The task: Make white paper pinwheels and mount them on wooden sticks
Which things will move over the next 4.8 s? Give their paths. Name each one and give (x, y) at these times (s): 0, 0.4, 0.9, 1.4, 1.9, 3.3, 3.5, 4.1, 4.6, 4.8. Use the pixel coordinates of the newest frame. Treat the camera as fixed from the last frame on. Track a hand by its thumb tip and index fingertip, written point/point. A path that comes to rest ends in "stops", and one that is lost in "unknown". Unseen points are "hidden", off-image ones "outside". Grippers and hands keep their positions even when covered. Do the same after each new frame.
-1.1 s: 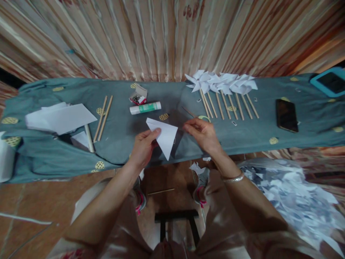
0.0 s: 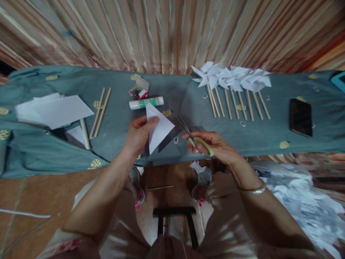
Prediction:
white square of paper: (158, 128) (162, 131) (162, 131) (164, 134) (167, 137) (169, 138) (167, 136) (160, 137) stops
green-handled scissors: (192, 138) (188, 144) (187, 145) (187, 144) (186, 144) (197, 127) (198, 124) (192, 120) stops
left hand: (161, 117)/(159, 119) (167, 122)/(165, 123) (167, 122)/(165, 123) (170, 125)/(168, 127) (174, 130)/(173, 132) (175, 128)/(174, 129) (172, 126)/(170, 125) (162, 132)/(150, 114) (158, 125)/(155, 119) (159, 130)/(157, 120)
right hand: (191, 147)/(184, 140) (187, 155)/(180, 149) (185, 155)/(180, 149) (184, 158)/(179, 150) (183, 155)/(179, 150) (192, 135)/(196, 127) (200, 131)/(203, 121) (197, 125)/(196, 121) (166, 146)/(159, 137) (167, 147)/(160, 139)

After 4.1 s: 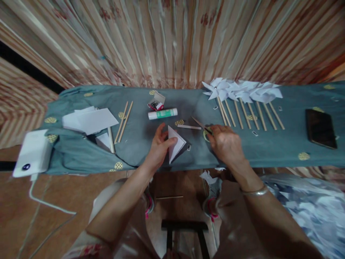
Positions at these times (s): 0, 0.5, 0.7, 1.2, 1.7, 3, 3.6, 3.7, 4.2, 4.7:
white square of paper: (175, 143) (175, 145) (176, 145) (176, 147) (182, 148) (181, 142) stops
left hand: (178, 138)/(166, 123) (175, 132)/(171, 127) (175, 137)/(173, 128) (169, 145)/(169, 124) (172, 155)/(179, 154) (177, 166)/(184, 162) stops
right hand: (209, 133)/(208, 130) (182, 151)/(176, 143) (182, 152)/(176, 145) (184, 152)/(180, 151) (188, 157)/(184, 155) (186, 156)/(187, 150) (195, 151)/(193, 148) (198, 149)/(195, 147) (205, 145)/(199, 145) (205, 147)/(195, 138)

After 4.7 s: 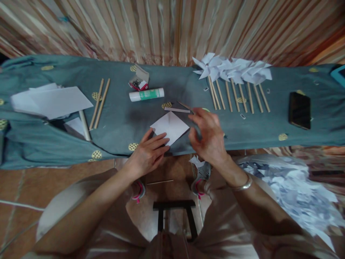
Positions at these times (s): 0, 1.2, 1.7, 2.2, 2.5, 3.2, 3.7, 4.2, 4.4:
white square of paper: (170, 128) (167, 133) (164, 133) (163, 134) stops
left hand: (163, 152)/(170, 150) (161, 145)/(165, 143) (159, 141)/(161, 140) (158, 141)/(160, 139) (158, 141)/(159, 136) (162, 152)/(169, 138) (161, 153)/(167, 136) stops
right hand: (192, 131)/(182, 122) (175, 144)/(174, 147) (172, 136)/(171, 138) (168, 133)/(168, 135) (168, 131)/(167, 134) (166, 128)/(165, 132) stops

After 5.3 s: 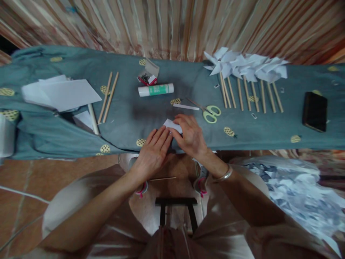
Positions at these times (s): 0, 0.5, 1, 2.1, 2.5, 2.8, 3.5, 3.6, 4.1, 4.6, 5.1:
white square of paper: (171, 127) (172, 127) (170, 130) (169, 129) (167, 128) (167, 128) (167, 131) (166, 125) (177, 116) (179, 107) (175, 109)
left hand: (170, 151)/(172, 134) (166, 150)/(172, 135) (149, 155)/(156, 139) (150, 156)/(155, 140) (149, 156)/(154, 141) (149, 156)/(153, 141) (152, 156)/(154, 140) (152, 153)/(152, 136) (169, 111)/(171, 114) (169, 103)/(163, 107) (167, 99)/(163, 101)
right hand: (171, 127)/(171, 123) (176, 130)/(175, 123) (188, 130)/(183, 125) (177, 132)/(175, 121) (174, 130)/(169, 121) (172, 130)/(169, 119) (174, 127)/(172, 126) (175, 126)/(174, 126) (190, 119)/(185, 120) (190, 114)/(190, 112) (183, 112)/(185, 107)

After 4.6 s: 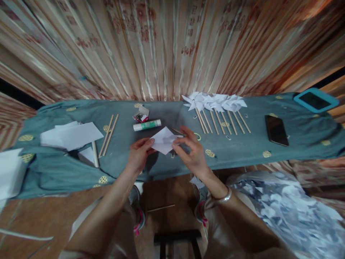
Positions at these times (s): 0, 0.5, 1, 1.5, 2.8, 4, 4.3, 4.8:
white square of paper: (164, 140) (162, 142) (157, 140) (152, 136) (146, 124) (147, 126) (147, 126) (149, 128)
green-handled scissors: (194, 135) (194, 135) (194, 135) (185, 135) (167, 149) (162, 150) stops
left hand: (157, 139)/(154, 141) (155, 136)/(153, 136) (154, 136)/(152, 136) (146, 133)/(145, 133) (142, 126)/(140, 127) (143, 128)/(141, 130) (144, 129)/(142, 131) (146, 130)/(144, 132)
right hand: (173, 146)/(173, 143) (168, 144)/(171, 138) (160, 151)/(162, 150) (186, 137)/(183, 135) (166, 153)/(161, 152) (162, 158)/(159, 154) stops

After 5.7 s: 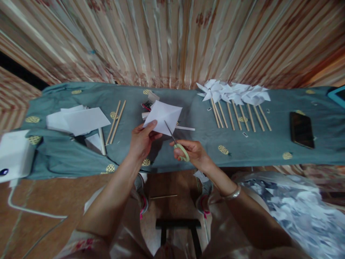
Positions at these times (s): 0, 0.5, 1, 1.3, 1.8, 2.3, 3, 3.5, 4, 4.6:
white square of paper: (163, 118) (163, 118) (163, 118) (161, 117) (158, 118) (176, 139) (175, 129) (159, 120) stops
green-handled scissors: (176, 143) (176, 143) (175, 144) (175, 145) (192, 134) (195, 132) (191, 131) (185, 138) (179, 150) (179, 150)
left hand: (160, 121)/(156, 122) (160, 121)/(156, 122) (160, 122)/(156, 122) (156, 120)/(153, 120) (154, 122)/(151, 120) (174, 137)/(170, 135) (180, 138)/(177, 138) (167, 126)/(162, 123) stops
right hand: (173, 151)/(170, 147) (173, 151)/(170, 147) (172, 153)/(170, 148) (172, 155)/(170, 149) (190, 141)/(185, 137) (187, 145)/(188, 133) (179, 137)/(185, 131) (179, 146)/(179, 142) (176, 160)/(175, 158) (175, 160)/(175, 157)

